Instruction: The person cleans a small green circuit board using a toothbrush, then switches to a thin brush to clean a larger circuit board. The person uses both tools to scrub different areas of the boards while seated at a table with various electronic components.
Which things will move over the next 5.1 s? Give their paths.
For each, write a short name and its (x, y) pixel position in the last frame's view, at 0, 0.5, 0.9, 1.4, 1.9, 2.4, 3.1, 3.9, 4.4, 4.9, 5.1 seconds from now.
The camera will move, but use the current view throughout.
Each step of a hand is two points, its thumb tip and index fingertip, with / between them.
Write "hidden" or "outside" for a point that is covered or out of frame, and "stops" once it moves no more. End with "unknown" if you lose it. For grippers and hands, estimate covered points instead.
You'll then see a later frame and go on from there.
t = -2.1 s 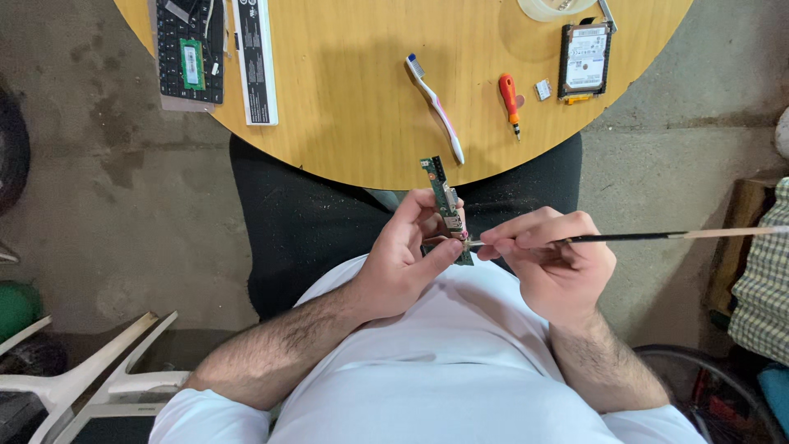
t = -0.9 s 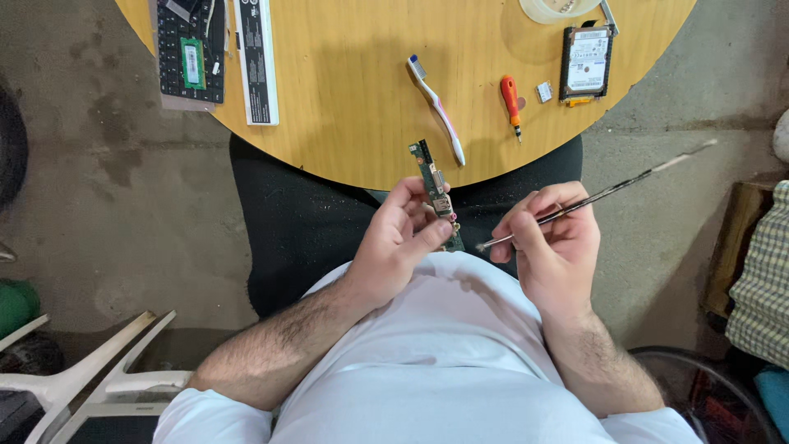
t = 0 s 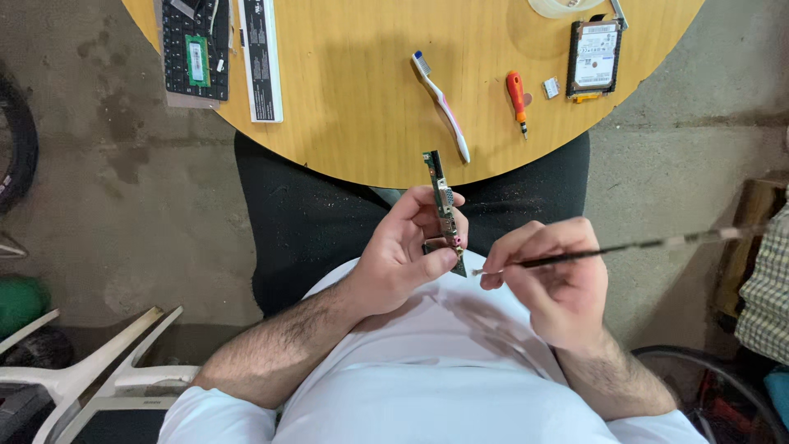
green L-shaped circuit board: (446, 213) (439, 220) (445, 216) (452, 249) (448, 252) (449, 252) (450, 253) (454, 261) (452, 257) (427, 262) (434, 262)
thin black paintbrush: (613, 249) (587, 257) (602, 242) (620, 273) (623, 289) (628, 282) (626, 285) (629, 286) (646, 263) (600, 192) (607, 190)
left hand: (457, 255)/(458, 199) (447, 260)/(455, 217) (458, 252)/(462, 211) (455, 228)/(467, 261) (445, 226)/(449, 261) (448, 226)/(445, 259) (451, 228)/(450, 261) (460, 232)/(453, 268) (447, 239)/(449, 264) (424, 231)/(437, 290) (432, 236)/(459, 295)
right hand: (502, 267)/(527, 256) (471, 281)/(485, 272) (488, 263)/(502, 254) (510, 245)/(540, 257) (500, 253)/(522, 265) (513, 253)/(536, 264) (499, 248)/(523, 258) (507, 252)/(533, 267) (567, 236)/(606, 247) (470, 221)/(461, 220) (475, 221)/(464, 219)

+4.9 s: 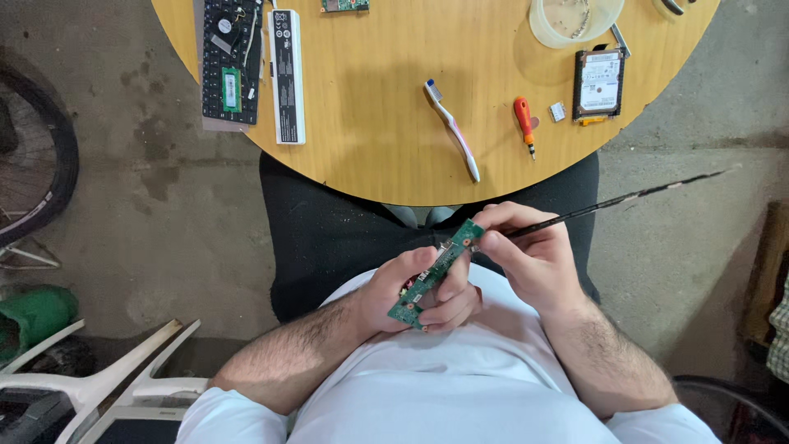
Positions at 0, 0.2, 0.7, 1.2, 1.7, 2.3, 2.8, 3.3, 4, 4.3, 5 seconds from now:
green L-shaped circuit board: (435, 271) (441, 271) (464, 278) (474, 254) (455, 263) (461, 265) (460, 259) (460, 254) (462, 265) (434, 243) (411, 221)
thin black paintbrush: (598, 207) (604, 205) (620, 227) (617, 228) (616, 239) (600, 291) (592, 302) (587, 323) (595, 308) (512, 209) (464, 97)
left hand: (432, 241)/(444, 298) (439, 246)/(465, 303) (472, 263)/(468, 285) (478, 262)/(462, 274) (467, 258)/(481, 250) (474, 266)/(491, 234) (466, 264)/(482, 237) (470, 263)/(479, 234) (470, 263)/(496, 237) (412, 202)/(456, 191) (392, 185)/(436, 176)
right hand: (476, 234)/(468, 233) (481, 234)/(471, 232) (483, 247)/(477, 238) (485, 241)/(481, 247) (537, 224)/(548, 222) (500, 245)/(532, 275) (501, 247)/(530, 289) (487, 259)/(503, 293) (488, 254)/(509, 293) (500, 212)/(520, 155) (448, 130)/(461, 127)

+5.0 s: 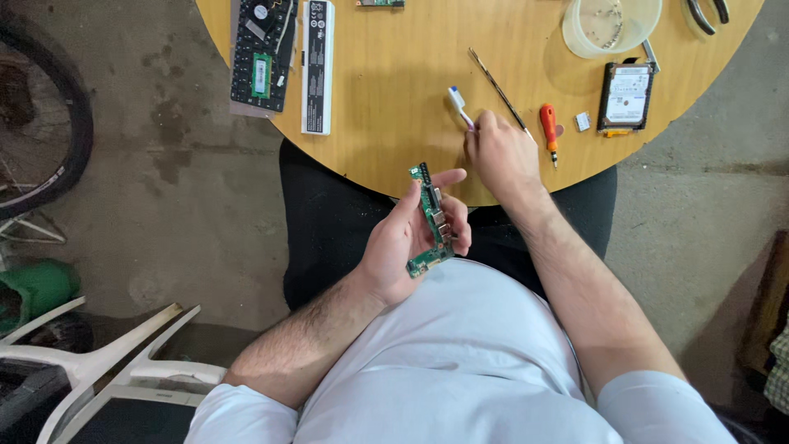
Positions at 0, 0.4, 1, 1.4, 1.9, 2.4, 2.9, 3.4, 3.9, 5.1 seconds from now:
green L-shaped circuit board: (434, 218) (425, 202) (429, 208) (416, 197) (431, 203) (431, 205) (431, 202) (460, 243) (466, 244) (415, 199)
pink and white toothbrush: (476, 131) (465, 232) (460, 231) (460, 231) (455, 233) (449, 236) (450, 229) (551, 202) (523, 218) (473, 235)
left hand: (419, 181)/(462, 175) (394, 175)/(433, 151) (370, 191)/(437, 163) (369, 182)/(420, 159) (384, 191)/(445, 168) (363, 192)/(444, 169) (366, 200)/(446, 173) (436, 210)/(497, 220) (452, 204)/(501, 230) (372, 180)/(414, 149)
right hand: (471, 132)/(484, 131) (472, 232)/(464, 215) (471, 234)/(466, 228) (469, 237)/(466, 232) (466, 238)/(463, 236) (461, 240)/(453, 237) (467, 231)/(455, 227) (509, 219)/(508, 193) (516, 223)/(492, 196) (476, 241)/(477, 239)

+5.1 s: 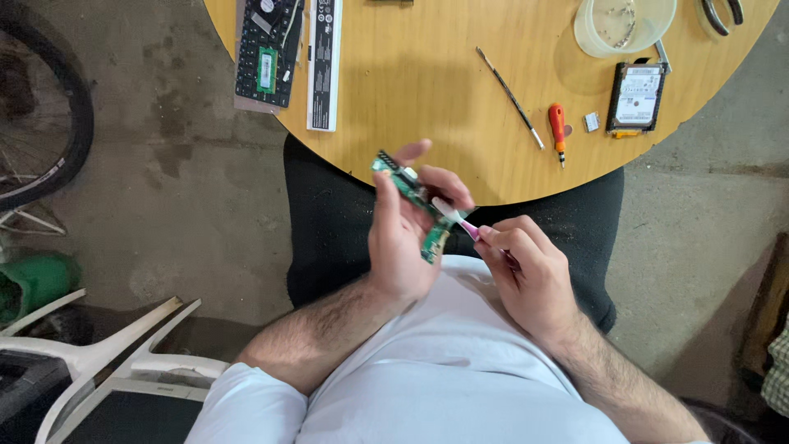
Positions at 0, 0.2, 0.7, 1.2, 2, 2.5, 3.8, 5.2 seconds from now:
green L-shaped circuit board: (419, 197) (416, 196) (421, 198) (435, 211) (397, 190) (400, 191) (393, 183) (401, 184)
pink and white toothbrush: (477, 234) (478, 231) (474, 233) (468, 231) (473, 240) (466, 250) (463, 258) (475, 242)
left hand: (376, 177)/(419, 147) (380, 183)/(433, 152) (385, 179)/(432, 156) (397, 190)/(451, 168) (346, 178)/(398, 142) (349, 175)/(404, 141) (342, 164)/(398, 132) (356, 168)/(411, 139)
right hand: (480, 241)/(481, 238) (483, 236)/(482, 231) (479, 238)/(479, 232) (474, 233)/(478, 237) (474, 243)/(474, 241) (469, 257)/(476, 262) (470, 262)/(470, 266) (483, 246)/(479, 246)

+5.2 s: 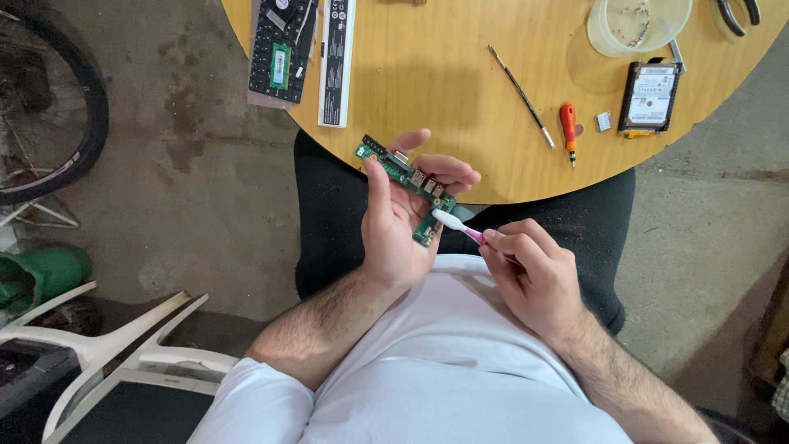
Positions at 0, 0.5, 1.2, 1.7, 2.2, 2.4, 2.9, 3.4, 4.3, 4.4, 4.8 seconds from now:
pink and white toothbrush: (482, 239) (475, 248) (479, 243) (476, 249) (479, 245) (479, 244) (479, 245) (477, 243) (468, 256) (467, 253) (485, 235)
right hand: (490, 244)/(486, 244) (481, 254)/(484, 252) (480, 250)/(483, 249) (478, 256)/(481, 256) (481, 252)/(485, 252) (482, 251)/(485, 248) (484, 252)/(485, 248) (481, 250)/(486, 250) (471, 261)/(474, 265) (474, 257)/(476, 261) (491, 243)/(492, 241)

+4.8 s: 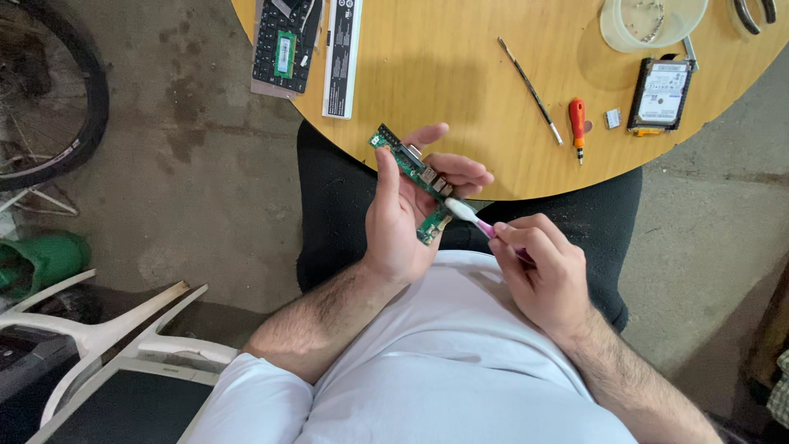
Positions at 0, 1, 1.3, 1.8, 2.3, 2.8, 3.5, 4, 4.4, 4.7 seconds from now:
green L-shaped circuit board: (419, 174) (419, 186) (450, 226) (495, 234) (499, 223) (482, 219) (475, 225) (476, 225) (482, 229) (483, 231)
pink and white toothbrush: (492, 232) (498, 233) (567, 202) (570, 169) (591, 194) (572, 204) (537, 235) (534, 236) (529, 239) (526, 241)
left hand: (378, 154)/(439, 129) (380, 156)/(436, 137) (430, 183)/(487, 184) (464, 216)/(513, 232) (478, 238)/(481, 215) (476, 226)/(482, 210) (478, 229)/(483, 214) (479, 229)/(487, 214) (472, 237)/(492, 221) (472, 237)/(490, 222)
right hand: (498, 239)/(498, 238) (502, 241)/(505, 236) (531, 226)/(533, 205) (524, 199)/(530, 198) (546, 207)/(550, 203) (563, 208)/(543, 179) (542, 236)/(541, 238) (538, 236)/(539, 238) (531, 243)/(541, 240) (530, 245)/(540, 242)

